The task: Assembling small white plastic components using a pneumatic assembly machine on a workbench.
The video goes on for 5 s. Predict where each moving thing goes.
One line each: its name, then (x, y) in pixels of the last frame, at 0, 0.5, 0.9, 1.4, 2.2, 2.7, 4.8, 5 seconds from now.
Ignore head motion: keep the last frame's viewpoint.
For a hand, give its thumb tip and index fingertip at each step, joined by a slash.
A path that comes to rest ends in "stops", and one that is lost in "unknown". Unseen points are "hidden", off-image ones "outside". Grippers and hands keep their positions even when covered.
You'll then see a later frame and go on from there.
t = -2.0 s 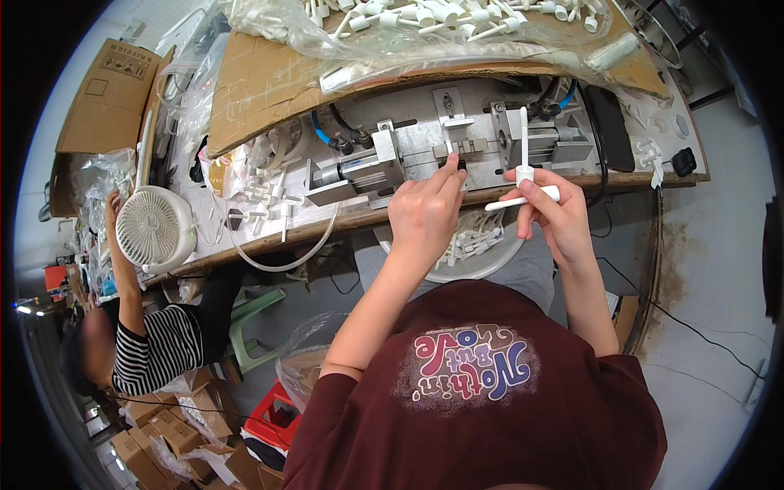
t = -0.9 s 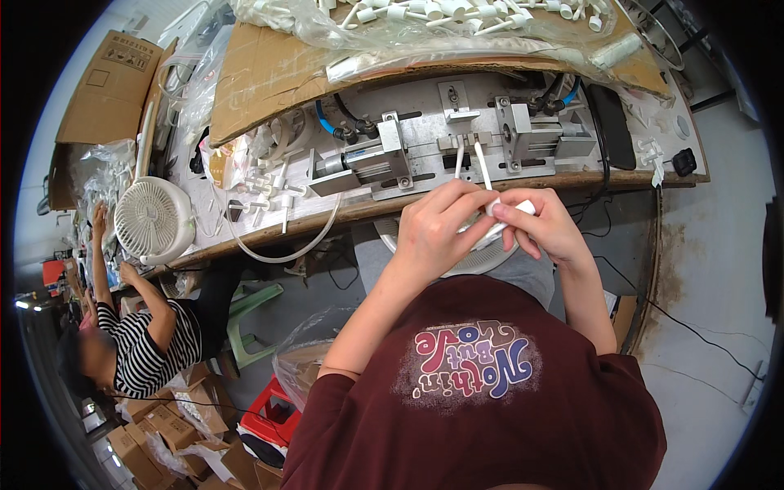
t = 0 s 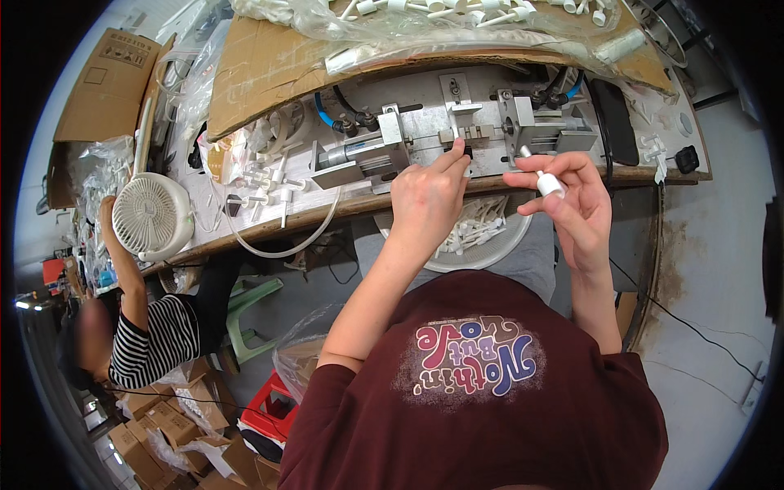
white plastic stem with cap: (456, 131) (468, 190) (471, 222) hidden hidden hidden hidden hidden
white plastic stem with cap: (543, 178) (474, 152) (457, 139) (456, 133) hidden hidden hidden hidden
left hand: (464, 180)/(466, 161) (469, 229)/(470, 211) (466, 254)/(469, 240) (468, 248)/(467, 206) (460, 256)/(463, 221) (460, 256)/(466, 222) (458, 188)/(476, 186) (452, 182)/(470, 185)
right hand: (546, 197)/(535, 157) (483, 187)/(478, 168) (470, 181)/(465, 161) (463, 177)/(463, 161) (448, 14)/outside (483, 5)/outside (487, 229)/(471, 207) (483, 216)/(474, 195)

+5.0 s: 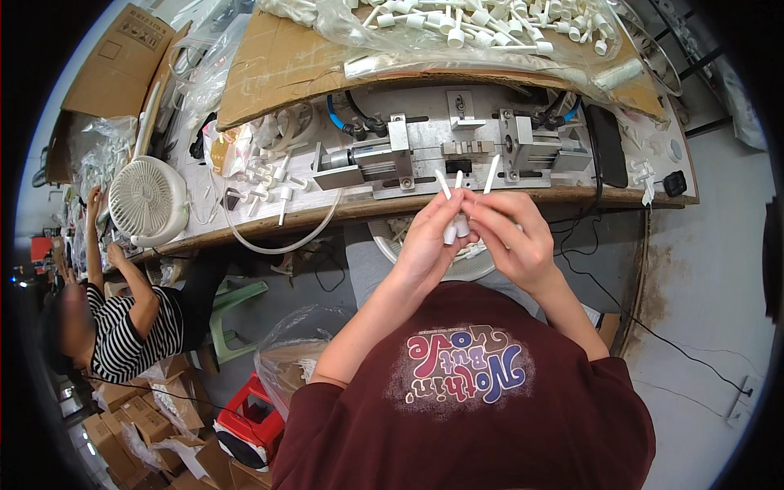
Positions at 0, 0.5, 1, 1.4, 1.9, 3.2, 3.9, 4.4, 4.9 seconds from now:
white plastic stem with cap: (491, 176) (458, 146) (458, 141) (462, 171) hidden hidden hidden hidden hidden
white plastic stem with cap: (443, 186) (403, 182) (407, 190) (423, 192) (458, 142) hidden hidden hidden hidden
white plastic stem with cap: (454, 206) (417, 212) (417, 213) (432, 211) (428, 181) (458, 142) (460, 162) (460, 225) hidden
white plastic stem with cap: hidden hidden hidden hidden hidden (528, 72) (482, 157) (458, 145) (461, 165)
left hand: (452, 191)/(469, 195) (401, 182)/(432, 200) (380, 182)/(431, 198) (397, 182)/(449, 187) (438, 210)/(424, 168) (463, 192)/(465, 172) (461, 208)/(464, 188) (468, 264)/(466, 243) (459, 266)/(454, 244)
right hand: (479, 225)/(473, 204) (469, 196)/(463, 178) (466, 190)/(465, 177) (441, 246)/(434, 222) (469, 193)/(464, 176) (518, 79)/(520, 65) (488, 189)/(491, 169) (466, 191)/(465, 177) (456, 135)/(465, 116)

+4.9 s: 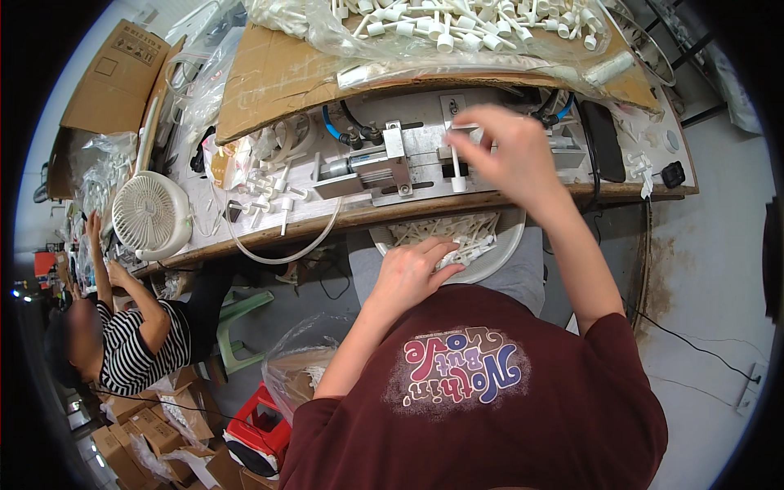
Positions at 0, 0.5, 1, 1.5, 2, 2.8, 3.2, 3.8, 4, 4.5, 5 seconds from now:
white plastic stem with cap: hidden hidden (446, 25) (471, 43) (468, 187) (455, 194) (454, 154) (452, 150) (455, 156) hidden hidden
white plastic stem with cap: hidden hidden (467, 25) (499, 49) (490, 191) (475, 176) (505, 150) (504, 173) (495, 182) (488, 203) (453, 147)
white plastic stem with cap: hidden hidden (489, 35) (526, 73) (514, 200) (520, 181) (541, 170) (543, 186) (538, 192) stops
left hand: (461, 269)/(455, 248) (463, 269)/(462, 252) (464, 270)/(469, 242) (451, 217)/(449, 186) (453, 185)/(465, 186) (455, 225)/(452, 197) (462, 199)/(462, 182) (462, 197)/(459, 177) (479, 209)/(474, 182) (487, 224)/(479, 195) (460, 194)/(461, 180)
right hand: (451, 140)/(459, 120) (419, 40)/(435, 16) (458, 34)/(454, 14) (483, 69)/(470, 42) (482, 200)/(467, 175) (499, 188)/(491, 167) (518, 170)/(516, 148) (520, 189)/(518, 168) (515, 195)/(511, 174) (498, 198)/(487, 179) (512, 189)/(510, 161)

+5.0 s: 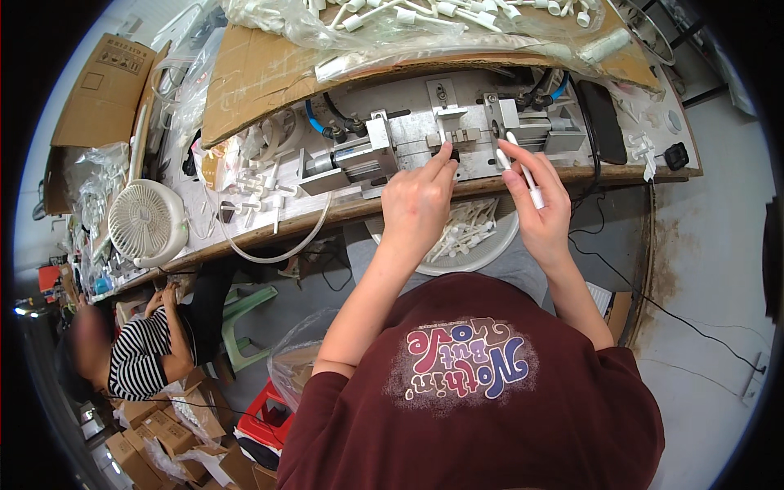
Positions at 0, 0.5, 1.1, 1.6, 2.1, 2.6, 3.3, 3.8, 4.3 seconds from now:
white plastic stem with cap: (503, 160) (519, 192) (478, 177) (443, 137) (443, 135) (441, 135) hidden hidden hidden
white plastic stem with cap: (528, 175) (534, 178) (528, 169) (529, 165) (546, 171) (516, 169) (442, 134) (437, 138) (442, 211)
left hand: (452, 183)/(453, 167) (460, 192)/(456, 172) (466, 212)/(471, 195) (446, 184)/(446, 174) (445, 181)/(450, 167) (446, 182)/(450, 167) (461, 258)/(454, 236) outside outside
right hand: (505, 175)/(501, 146) (514, 171)/(513, 136) (512, 163)/(512, 133) (520, 171)/(510, 150) (544, 186)/(531, 137) (501, 197)/(498, 164) (458, 183)/(452, 169) (457, 183)/(450, 174) (448, 242)/(448, 225)

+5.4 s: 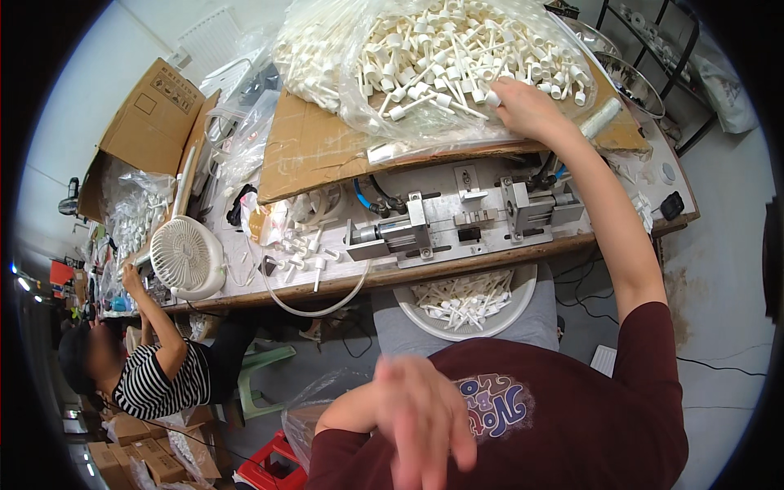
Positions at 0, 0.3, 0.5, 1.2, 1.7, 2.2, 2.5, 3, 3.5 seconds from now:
white plastic stem with cap: hidden (510, 186) (491, 242) (466, 213) (467, 222) hidden hidden hidden hidden
white plastic stem with cap: hidden hidden hidden (519, 271) (521, 272) (504, 264) (467, 221) (466, 213) (471, 237)
white plastic stem with cap: (492, 98) (518, 139) (506, 210) (539, 236) (545, 234) (535, 241) (551, 248) (545, 257) (492, 259)
left hand: (422, 465)/(433, 464) (482, 258)/(462, 218) (499, 268)/(490, 230) (474, 254)/(475, 239) (487, 272)/(488, 246) (500, 296)/(505, 275) (475, 263)/(477, 245) (473, 255)/(475, 238) (497, 289)/(494, 261)
right hand: (488, 103)/(498, 100) (488, 143)/(492, 177) (481, 208)/(479, 231) (518, 229)/(516, 255) (528, 224)/(518, 255) (520, 226)/(501, 253) (530, 234)/(516, 254) (519, 255)/(511, 244) (502, 242)/(490, 212)

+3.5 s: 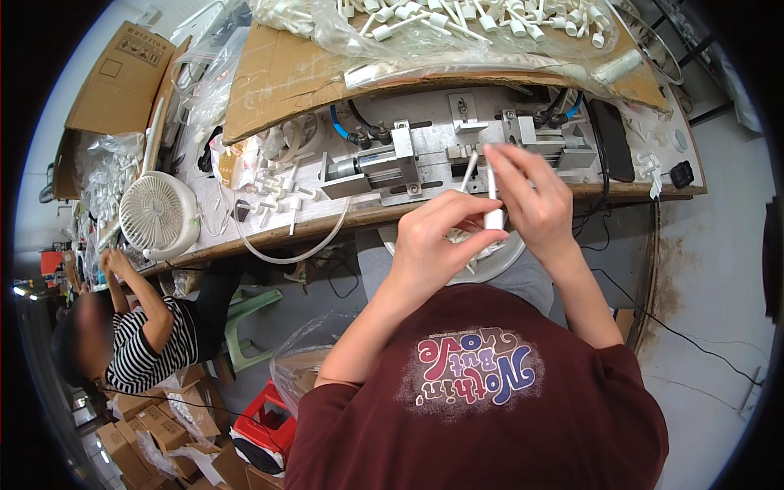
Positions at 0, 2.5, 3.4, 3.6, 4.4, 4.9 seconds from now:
white plastic stem with cap: hidden (537, 157) (476, 211) (461, 175) (463, 155) hidden
white plastic stem with cap: hidden hidden (507, 192) (526, 180) (517, 200) (492, 209)
left hand: (497, 236)/(496, 203) (469, 199)/(472, 179) (479, 230)/(479, 199) (466, 209)/(465, 189) (482, 195)/(475, 182) (476, 222)/(481, 210)
right hand: (505, 181)/(493, 146) (524, 175)/(534, 165) (504, 207)/(512, 189) (514, 188)/(524, 179) (505, 215)/(513, 190) (496, 221)/(514, 144)

